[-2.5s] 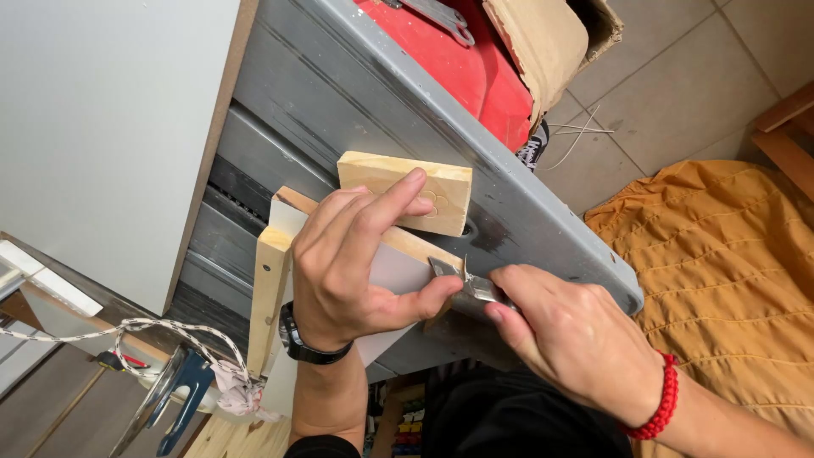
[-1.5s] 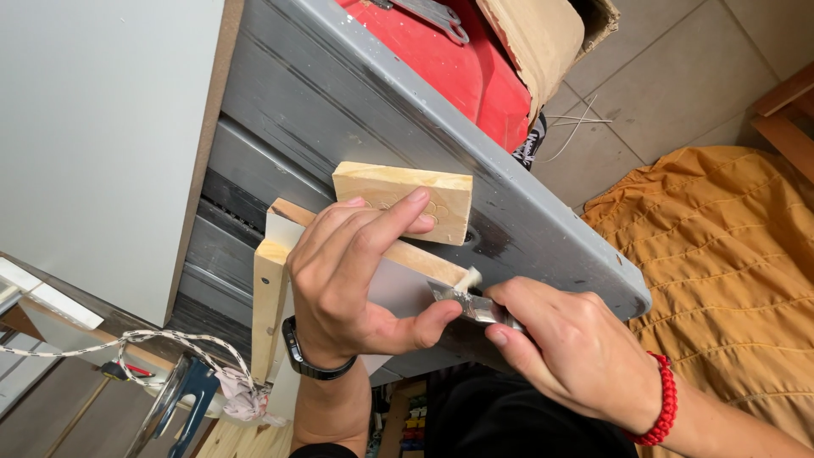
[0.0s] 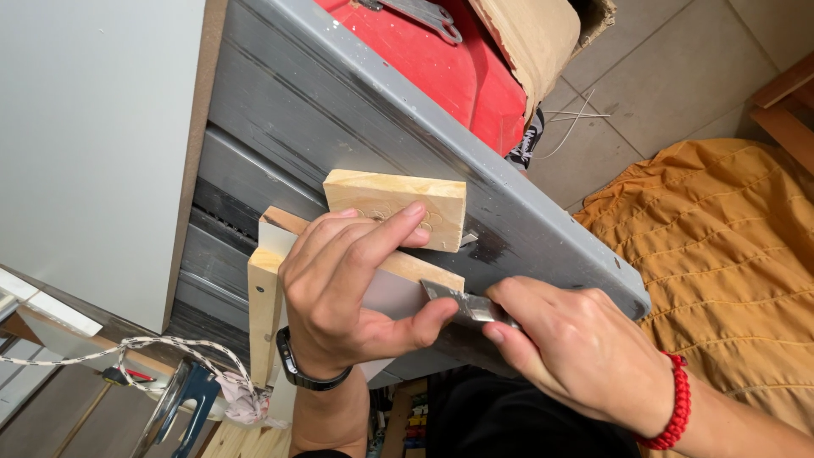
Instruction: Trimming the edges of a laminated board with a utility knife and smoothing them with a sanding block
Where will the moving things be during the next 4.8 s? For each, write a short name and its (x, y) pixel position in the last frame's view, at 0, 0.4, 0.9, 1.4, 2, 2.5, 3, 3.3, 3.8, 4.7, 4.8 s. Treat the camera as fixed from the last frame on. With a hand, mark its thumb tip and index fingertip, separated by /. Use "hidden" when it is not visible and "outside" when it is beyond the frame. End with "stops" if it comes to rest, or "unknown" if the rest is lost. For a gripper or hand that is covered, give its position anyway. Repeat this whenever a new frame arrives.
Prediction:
utility knife: (486, 310) (484, 307) (486, 310) (485, 306) (484, 299) (489, 282) (514, 306) (595, 333) (543, 391) (257, 402) (269, 398)
long narrow white laminated board: (379, 305) (380, 304) (378, 305) (383, 304) (380, 306) (379, 312) (362, 405) outside outside (322, 353) (323, 354)
sanding block: (476, 349) (476, 349) (476, 349) (476, 349) (476, 349) (476, 349) (476, 349) (476, 349) (476, 349) (519, 344) (461, 294)
left hand: (453, 300)/(416, 211) (454, 294)/(418, 214) (454, 301)/(417, 213) (457, 292)/(420, 217) (457, 277)/(419, 215) (425, 294)/(416, 217) (410, 308)/(420, 234) (382, 332)/(398, 255) (399, 379)/(413, 347) (287, 403)/(276, 405) (292, 402)/(271, 394)
right hand: (491, 327)/(511, 324) (486, 324)/(513, 325) (494, 328)/(515, 328) (483, 323)/(512, 321) (485, 320)/(516, 318) (496, 304)/(508, 306) (459, 307)/(459, 302) (544, 320)/(539, 310) (537, 409)/(562, 390) (474, 400)/(559, 359) (428, 349)/(505, 306)

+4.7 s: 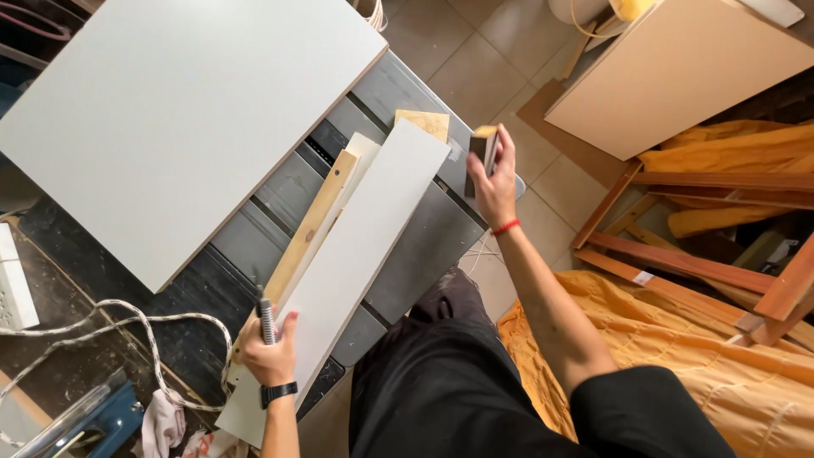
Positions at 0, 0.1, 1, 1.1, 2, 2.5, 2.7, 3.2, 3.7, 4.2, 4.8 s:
utility knife: (266, 318) (278, 316) (281, 321) (278, 320) (284, 324) (284, 325) (282, 325) (284, 311) stops
long narrow white laminated board: (341, 265) (342, 267) (349, 259) (351, 257) (351, 252) (356, 252) (353, 252) (338, 268) (329, 280) (334, 279) (335, 277)
sanding block: (481, 158) (453, 153) (410, 213) (446, 155) (431, 169) (391, 254) (390, 247) (399, 219) (359, 283) (330, 334) (325, 342)
right hand: (468, 162)/(496, 130) (443, 161)/(473, 136) (419, 219)/(398, 200) (446, 180)/(449, 135) (437, 178)/(426, 161) (398, 259)/(372, 250) (401, 247)/(380, 239) (397, 239)/(390, 203) (350, 289)/(348, 273) (319, 336)/(314, 331) (320, 364)/(306, 340)

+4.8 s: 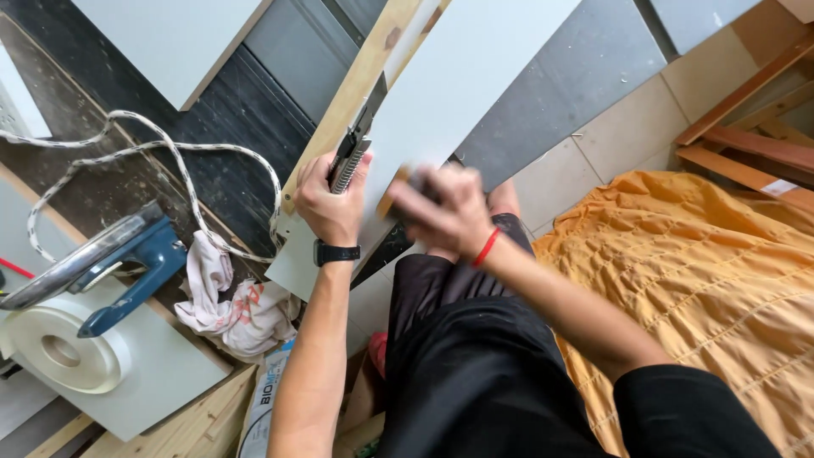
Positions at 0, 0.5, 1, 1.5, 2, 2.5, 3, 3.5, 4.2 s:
utility knife: (356, 141) (358, 146) (358, 150) (355, 158) (351, 162) (357, 157) (352, 172) (333, 167) (336, 170)
long narrow white laminated board: (430, 104) (427, 105) (429, 107) (473, 66) (463, 67) (458, 74) (432, 112) (380, 144) (377, 178)
sanding block: (410, 197) (461, 114) (531, 27) (550, 37) (536, 63) (521, 75) (561, 102) (415, 177) (321, 313)
left hand: (368, 151)/(344, 165) (372, 154)/(347, 168) (377, 153)/(351, 156) (380, 153)/(353, 158) (375, 149)/(350, 174) (373, 151)/(350, 146) (344, 192)/(328, 174) (338, 190)/(317, 199) (338, 189)/(318, 194)
right hand: (407, 224)/(388, 188) (458, 128)/(454, 102) (514, 34)/(540, 3) (548, 53)/(553, 25) (533, 94)/(502, 56) (499, 75)/(513, 72) (563, 115)/(578, 52) (400, 190)/(415, 159) (317, 334)/(312, 315)

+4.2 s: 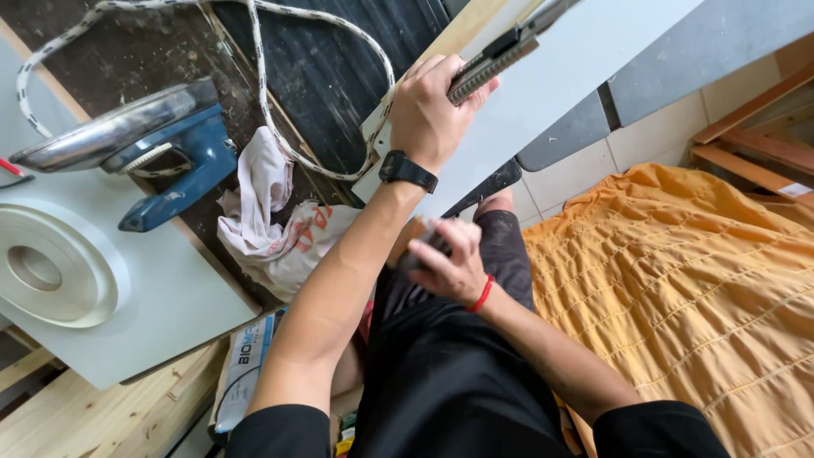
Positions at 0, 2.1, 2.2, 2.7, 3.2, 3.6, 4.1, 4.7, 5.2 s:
utility knife: (502, 55) (522, 21) (523, 14) (523, 20) (526, 14) (529, 25) (520, 43) (507, 73) (532, 75)
long narrow white laminated board: (560, 70) (571, 70) (580, 62) (585, 58) (590, 53) (606, 33) outside outside outside
sanding block: (420, 244) (529, 157) (476, 219) (471, 216) (538, 155) (525, 171) (631, 98) outside outside
left hand: (497, 81)/(462, 87) (538, 55)/(485, 73) (535, 59)/(484, 77) (534, 59)/(486, 79) (536, 57)/(487, 76) (536, 55)/(487, 76) (542, 54)/(489, 78) (516, 47)/(494, 83) (534, 32)/(524, 60)
right hand: (409, 270)/(413, 245) (524, 169)/(532, 137) (464, 228)/(441, 218) (473, 238)/(438, 223) (524, 173)/(507, 148) (505, 197)/(485, 177) (636, 127)/(599, 83) outside outside

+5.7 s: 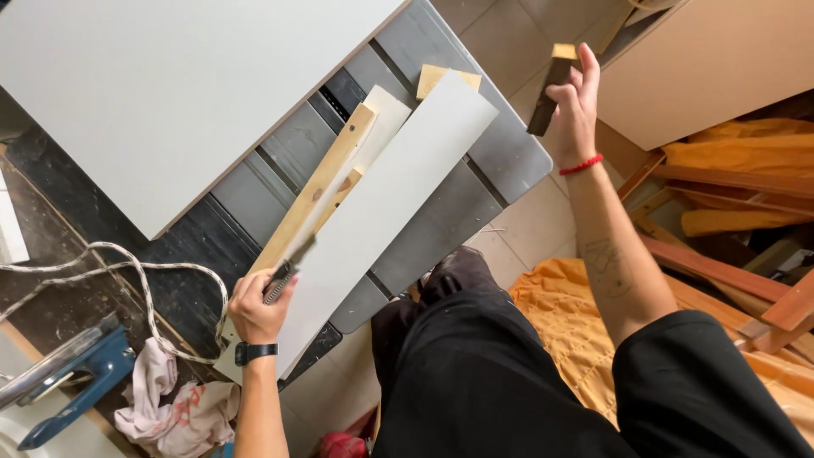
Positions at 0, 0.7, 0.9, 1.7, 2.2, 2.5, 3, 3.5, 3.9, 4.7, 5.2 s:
utility knife: (286, 272) (382, 209) (389, 213) (391, 209) (392, 213) (392, 210) (385, 208) (239, 397) outside (221, 457) (241, 439)
long narrow white laminated board: (366, 219) (362, 230) (364, 232) (364, 229) (365, 232) (364, 233) (366, 235) (368, 227) (365, 227) (372, 228) (347, 266)
sanding block: (551, 89) (508, 98) (503, 150) (496, 141) (499, 116) (503, 136) (505, 156) (496, 162) (468, 187) (475, 198) (475, 198)
left hand: (299, 282)/(277, 277) (407, 235)/(370, 226) (409, 235)/(372, 223) (403, 234)/(370, 224) (402, 233)/(371, 224) (402, 235)/(371, 226) (395, 231)/(364, 219) (248, 400)/(259, 416) outside outside (248, 450)/(254, 451)
right hand: (553, 94)/(572, 50) (521, 84)/(523, 65) (522, 126)/(533, 109) (519, 117)/(523, 99) (511, 96)/(510, 83) (524, 112)/(525, 100) (488, 152)/(513, 125) (461, 200)/(493, 162) (423, 231)/(455, 197) (366, 260)/(376, 265) (340, 286)/(352, 279)

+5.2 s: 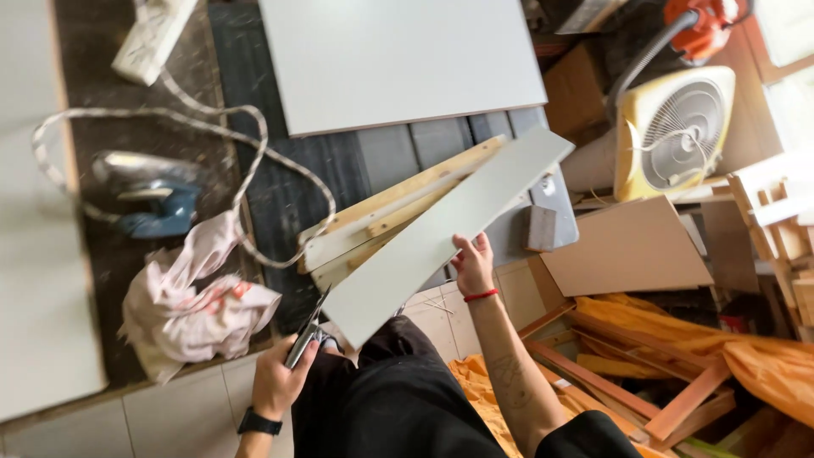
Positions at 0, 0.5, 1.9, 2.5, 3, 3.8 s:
utility knife: (305, 335) (366, 299) (282, 307) (289, 287) (288, 288) (305, 290)
long narrow white laminated board: (448, 232) (567, 173) (457, 210) (463, 200) (457, 203) (452, 215)
left hand: (315, 345)/(307, 355) (387, 313)/(378, 324) (332, 297)/(322, 316) (338, 291)/(325, 310) (333, 305)/(318, 321) (347, 316)/(327, 324)
right hand: (455, 236)/(466, 235) (575, 224)/(578, 207) (482, 215)/(478, 215) (493, 205)/(469, 198) (483, 263)/(478, 268) (438, 413)/(435, 399)

